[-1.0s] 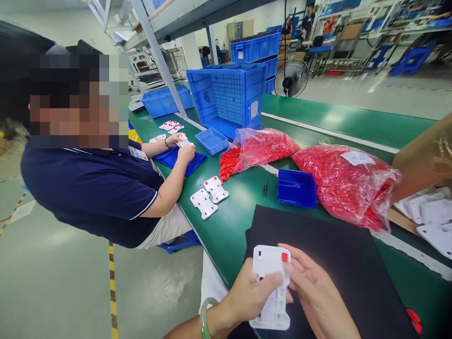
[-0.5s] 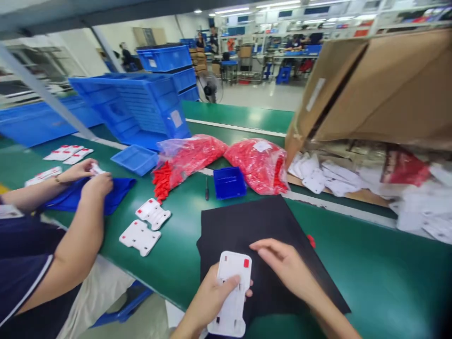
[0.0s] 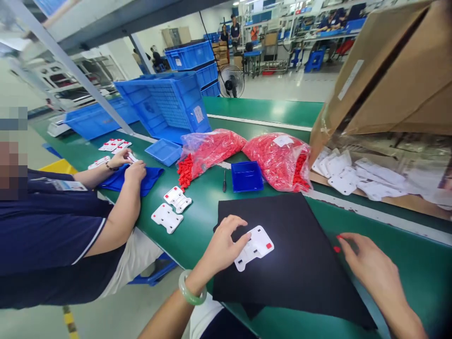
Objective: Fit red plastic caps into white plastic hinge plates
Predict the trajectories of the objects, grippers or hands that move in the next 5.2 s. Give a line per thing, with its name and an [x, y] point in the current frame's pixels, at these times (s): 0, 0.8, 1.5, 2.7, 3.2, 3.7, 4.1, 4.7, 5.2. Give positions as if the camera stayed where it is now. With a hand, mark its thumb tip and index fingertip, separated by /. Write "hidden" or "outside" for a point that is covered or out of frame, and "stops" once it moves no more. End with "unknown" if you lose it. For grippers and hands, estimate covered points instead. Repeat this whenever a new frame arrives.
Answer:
white plastic hinge plate: [253, 248] [251, 246] [251, 246] [256, 243] [256, 245] [258, 247] [258, 247] [260, 257] [257, 252]
small red plastic cap: [338, 237] [250, 270] [247, 178] [252, 182] [264, 236] [266, 237] [267, 239] [268, 249] [265, 246]
left hand: [249, 233]/[251, 226] [249, 266]/[252, 273] [212, 247]/[217, 248] [263, 252]/[252, 237] [259, 247]/[255, 242] [260, 245]/[259, 248] [263, 248]/[261, 250] [268, 251]/[258, 255] [266, 252]/[255, 251]
right hand: [337, 240]/[336, 240] [257, 275]/[247, 271] [249, 178]/[250, 179] [254, 187]/[255, 186] [267, 239]/[269, 238] [268, 241]/[270, 241] [269, 240]/[271, 242] [271, 248]/[270, 252] [268, 248]/[269, 244]

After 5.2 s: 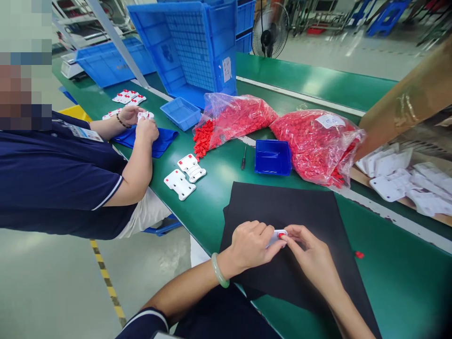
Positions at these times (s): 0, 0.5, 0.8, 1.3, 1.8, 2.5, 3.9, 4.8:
white plastic hinge plate: [272, 239] [270, 247] [270, 249] [266, 248] [266, 249] [252, 261] [257, 238] [264, 235]
small red plastic cap: [281, 235] [280, 242] [279, 244] [276, 239] [274, 239] [254, 231] [248, 241] [253, 234]
left hand: [283, 242]/[269, 238] [277, 243]/[267, 246] [275, 245]/[266, 248] [271, 238]/[262, 243] [269, 241]/[262, 246] [271, 243]/[275, 259] [257, 217]/[245, 228] [242, 200]/[240, 201]
right hand: [285, 238]/[285, 234] [282, 241]/[281, 241] [283, 242]/[280, 243] [278, 239]/[276, 240] [275, 240]/[275, 242] [274, 248]/[265, 235] [265, 224]/[261, 225] [267, 222]/[265, 221]

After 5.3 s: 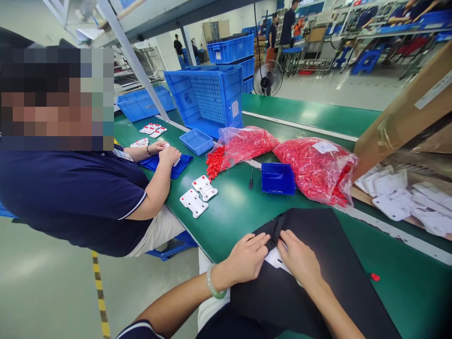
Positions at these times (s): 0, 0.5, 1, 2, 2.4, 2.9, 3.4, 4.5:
white plastic hinge plate: [278, 261] [265, 257] [265, 249] [286, 270] [285, 281] [285, 276] [290, 283] [291, 275]
small red plastic cap: [258, 248] [250, 242] [256, 228] [292, 254] [296, 260] [293, 257] [299, 267] [300, 264]
black cloth mat: [304, 273] [281, 254] stops
left hand: [262, 256]/[267, 255] [266, 256]/[272, 245] [272, 248]/[274, 248] [271, 285]/[284, 245] [281, 267]/[288, 265] [279, 268]/[285, 265] [293, 266]/[301, 266] [283, 267]/[295, 273]
right hand: [280, 239]/[278, 242] [282, 246]/[275, 232] [298, 238]/[303, 241] [291, 270]/[280, 253] [292, 267]/[282, 264] [291, 263]/[286, 271] [296, 272]/[290, 275] [294, 266]/[293, 265]

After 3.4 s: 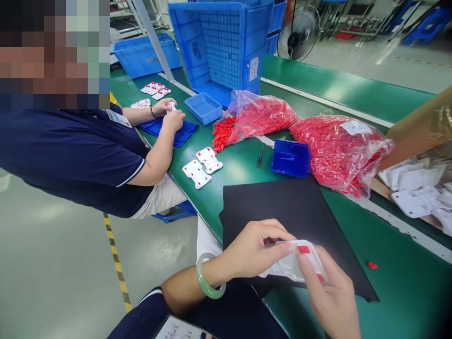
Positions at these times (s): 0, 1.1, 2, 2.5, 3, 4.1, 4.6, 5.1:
white plastic hinge plate: [292, 263] [293, 254] [277, 243] [276, 245] [273, 246] [264, 235] [211, 159] [216, 158]
small red plastic cap: [304, 250] [304, 246] [284, 223] [283, 227] [280, 225] [265, 211] [201, 148] [209, 149]
black cloth mat: [284, 237] [284, 237] [284, 237] [284, 237] [284, 237] [284, 237] [284, 237] [283, 227]
left hand: [299, 249]/[306, 250] [285, 247]/[296, 253] [277, 225]/[284, 229] [277, 227]/[279, 240] [274, 227]/[280, 238] [269, 210]/[270, 216] [208, 143]/[207, 142] [281, 236]/[279, 204]
right hand: [300, 254]/[292, 255] [295, 247]/[293, 245] [292, 230]/[286, 223] [287, 229]/[285, 235] [283, 229]/[281, 234] [289, 224]/[273, 214] unknown

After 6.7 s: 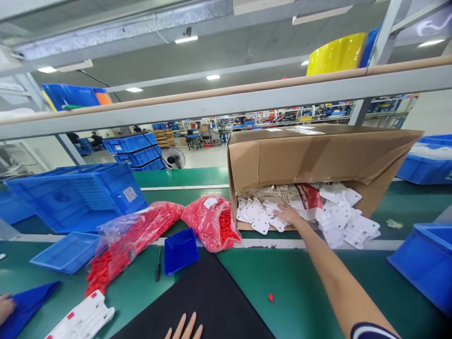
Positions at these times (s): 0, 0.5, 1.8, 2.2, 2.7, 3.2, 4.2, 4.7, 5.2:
white plastic hinge plate: hidden [279, 220] outside outside outside outside outside outside outside
small red plastic cap: [270, 298] [270, 298] [274, 294] outside outside outside [187, 249] [196, 247] [190, 244]
right hand: [278, 210]/[279, 206] [287, 228]/[288, 225] [274, 295]/[274, 293] outside outside outside [187, 249]/[191, 247] [195, 246]/[198, 244] [190, 244]/[194, 243]

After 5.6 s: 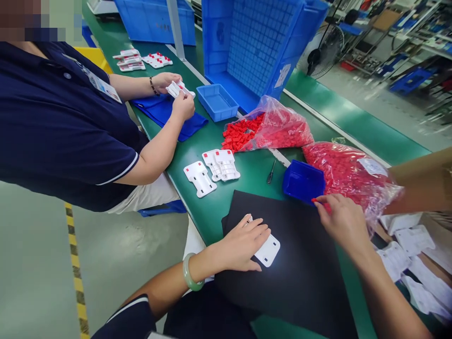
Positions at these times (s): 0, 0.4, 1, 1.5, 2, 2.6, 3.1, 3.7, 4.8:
white plastic hinge plate: [260, 241] [259, 250] [259, 253] [259, 265] [257, 277] [257, 279] [257, 280] [283, 274] [295, 271]
small red plastic cap: [314, 201] [279, 245] [273, 248] [277, 266] [274, 278] [277, 286] [276, 288] [271, 247] [278, 250]
left hand: [263, 270]/[273, 234] [268, 275]/[267, 240] [269, 278]/[265, 249] [275, 268]/[270, 262] [274, 281]/[270, 274] [273, 281]/[269, 279] [271, 285]/[272, 284] [274, 251]/[277, 246] [284, 249]/[282, 241]
right hand: [320, 202]/[320, 201] [285, 252]/[282, 246] [283, 257]/[275, 251] [284, 273]/[279, 269] [283, 286]/[276, 283] [282, 288]/[276, 285] [280, 288]/[275, 286] [289, 278]/[284, 255] [300, 281]/[301, 260]

